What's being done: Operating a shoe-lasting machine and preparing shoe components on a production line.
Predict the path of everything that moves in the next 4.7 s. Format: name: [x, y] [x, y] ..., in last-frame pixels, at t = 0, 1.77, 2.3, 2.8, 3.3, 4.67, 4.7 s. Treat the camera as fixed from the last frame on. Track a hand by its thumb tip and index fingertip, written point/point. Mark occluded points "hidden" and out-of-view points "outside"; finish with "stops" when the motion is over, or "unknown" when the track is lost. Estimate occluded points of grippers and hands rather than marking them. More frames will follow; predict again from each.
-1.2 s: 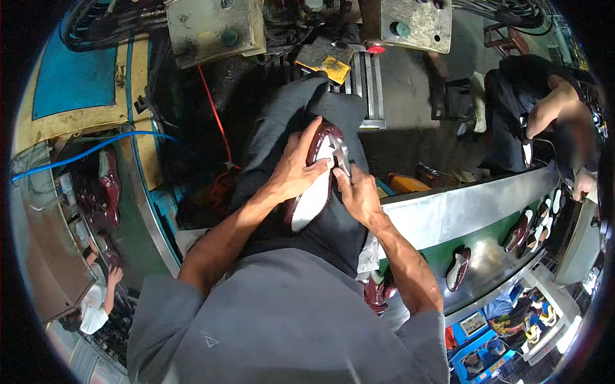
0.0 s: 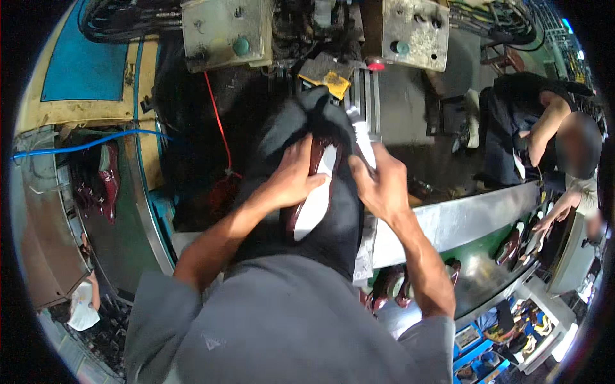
metal lasting pliers: [365, 146] [402, 248] stops
burgundy shoe on a last: [313, 190] [100, 283] [78, 225] stops
burgundy shoe on a last: hidden hidden [295, 343] hidden hidden [231, 211] [243, 206]
left hand: [322, 178]/[310, 135] [156, 263]/[137, 255] [223, 310]/[222, 309] [298, 325]/[297, 320] [296, 322]/[296, 318] [195, 184]/[209, 166] [215, 176]/[230, 159]
right hand: [355, 158]/[363, 155] [404, 216]/[419, 213] [387, 143]/[388, 137] [268, 174]/[267, 169] [294, 185]/[296, 180] [227, 248]/[229, 185] [233, 235]/[246, 178]

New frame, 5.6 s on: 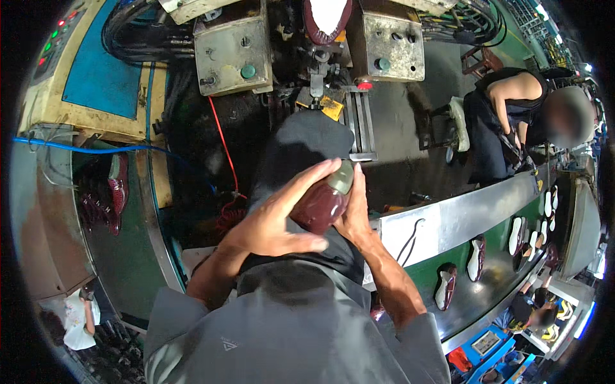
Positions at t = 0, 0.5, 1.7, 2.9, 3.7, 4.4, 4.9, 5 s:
burgundy shoe on a last: [327, 15] [327, 15] [327, 15] [265, 117] [264, 153] [291, 132] [305, 106] [307, 101]
burgundy shoe on a last: [323, 200] [329, 191] [375, 151] outside [330, 4] outside outside outside
left hand: [323, 242]/[330, 161] [338, 215]/[343, 172] [288, 48]/[286, 41] [243, 110]/[262, 97] [248, 148]/[253, 136] [274, 131]/[277, 110] [288, 99]/[289, 88] [290, 91]/[292, 83]
right hand: [323, 202]/[355, 164] [326, 199]/[352, 163] [367, 202]/[371, 172] [318, 32]/outside [306, 119]/[299, 96] [314, 1]/outside outside outside

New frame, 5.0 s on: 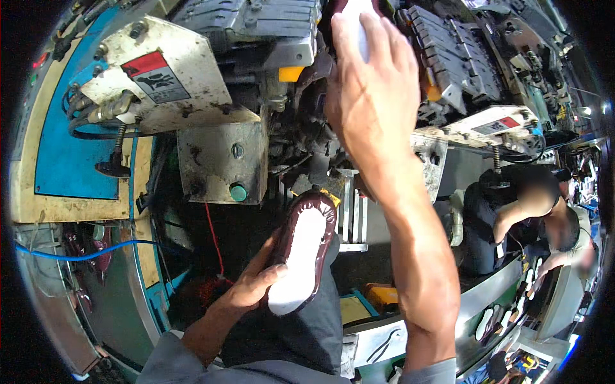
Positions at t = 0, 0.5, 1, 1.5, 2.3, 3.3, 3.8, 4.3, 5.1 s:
metal lasting pliers: [384, 346] [384, 346] [384, 346] [384, 346] [367, 322] [314, 301] [315, 305] [304, 303] [368, 317]
burgundy shoe on a last: [302, 253] [289, 295] [298, 333] [287, 333] [302, 327] [282, 332] [137, 300] [120, 330] [120, 330]
burgundy shoe on a last: [354, 24] [371, 48] [371, 48] [371, 48] [371, 48] [371, 48] [371, 48] [371, 48] [332, 294]
left hand: [285, 269]/[288, 230] [278, 309]/[278, 255] [294, 355]/[271, 314] [287, 350]/[262, 318] [303, 337]/[287, 301] [285, 340]/[273, 305] [155, 317]/[128, 305] [170, 269]/[167, 259] [335, 300]/[330, 246]
right hand: [345, 61]/[343, 16] [359, 219]/[341, 169] [314, 317]/[321, 275] [383, 306]/[392, 298] [348, 320]/[358, 309] [325, 310]/[332, 302] [327, 310]/[330, 303] [309, 309]/[317, 304] [358, 324]/[365, 317]

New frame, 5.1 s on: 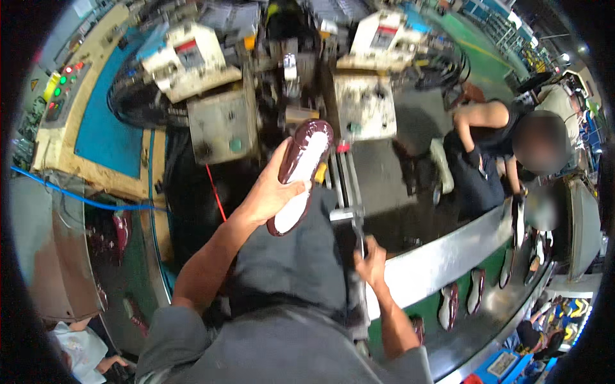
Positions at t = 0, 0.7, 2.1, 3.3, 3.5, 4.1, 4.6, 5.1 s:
metal lasting pliers: [358, 233] [332, 205] [368, 235] [379, 289] stops
burgundy shoe on a last: [301, 178] [298, 248] [289, 248] [177, 281] [140, 302] [133, 324] stops
left hand: [305, 185]/[292, 141] [306, 250]/[289, 221] [287, 252]/[303, 233] [182, 284]/[168, 279] [165, 315]/[144, 303] [239, 378]/[242, 381] [285, 381]/outside outside
right hand: [356, 252]/[361, 244] [325, 214]/[333, 204] [364, 254]/[372, 247] [310, 216]/[309, 210] [348, 209]/[347, 206] [291, 202]/[290, 201] [290, 206]/[287, 206] [269, 222]/[263, 223]

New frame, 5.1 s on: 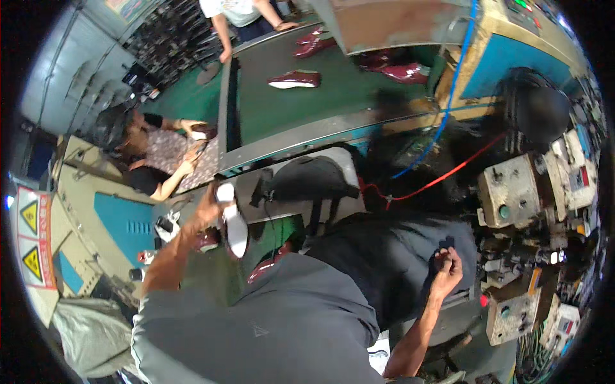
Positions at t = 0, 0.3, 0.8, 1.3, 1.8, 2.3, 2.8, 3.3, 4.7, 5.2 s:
burgundy shoe on a last: [232, 222] [333, 170] [447, 294] [432, 301] [524, 296] [558, 268] [548, 266] [542, 264] [562, 261] [585, 245]
left hand: [233, 205]/[222, 183] [333, 133]/[332, 118] [473, 257]/[475, 258] [453, 280]/[457, 280] [466, 262]/[474, 255] [457, 256]/[465, 246] [456, 255]/[464, 246] [464, 241]/[470, 235] [454, 247]/[467, 234] [452, 246]/[468, 238]
right hand: [449, 256]/[447, 250] [344, 224]/[371, 185] [410, 306]/[451, 316] [390, 310]/[417, 301] [493, 310]/[516, 304] [541, 270]/[558, 267] [528, 264]/[552, 269] [508, 295]/[518, 296] [536, 257]/[560, 255] [570, 237]/[585, 240]

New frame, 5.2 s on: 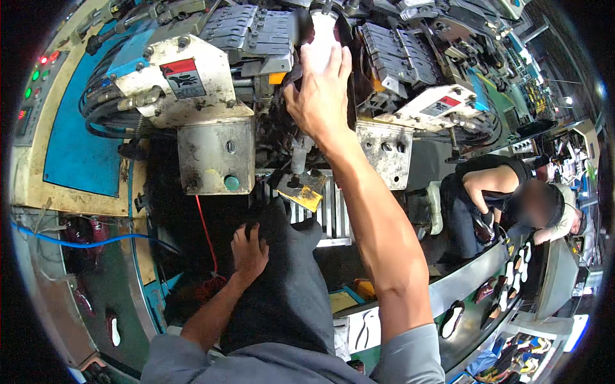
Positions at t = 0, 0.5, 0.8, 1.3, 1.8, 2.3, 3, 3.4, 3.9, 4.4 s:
burgundy shoe on a last: [322, 46] [325, 31] [328, 42] stops
burgundy shoe on a last: hidden hidden hidden outside outside [164, 355] [323, 299] [310, 317] [311, 289] [309, 281]
left hand: [262, 242]/[256, 224] [262, 243]/[257, 226] [218, 293]/[216, 282] outside outside [187, 361]/[162, 356] [312, 312]/[330, 305] [319, 347]/[335, 321] [313, 278]/[313, 252] [308, 250]/[307, 256]
right hand: [292, 82]/[312, 45] [292, 74]/[311, 31] [299, 193]/[294, 165] [310, 233]/[310, 215] [309, 231]/[305, 220] [234, 371]/[199, 344] [309, 325]/[339, 292] [299, 314]/[329, 291] [308, 325]/[335, 288] [312, 325]/[304, 308]

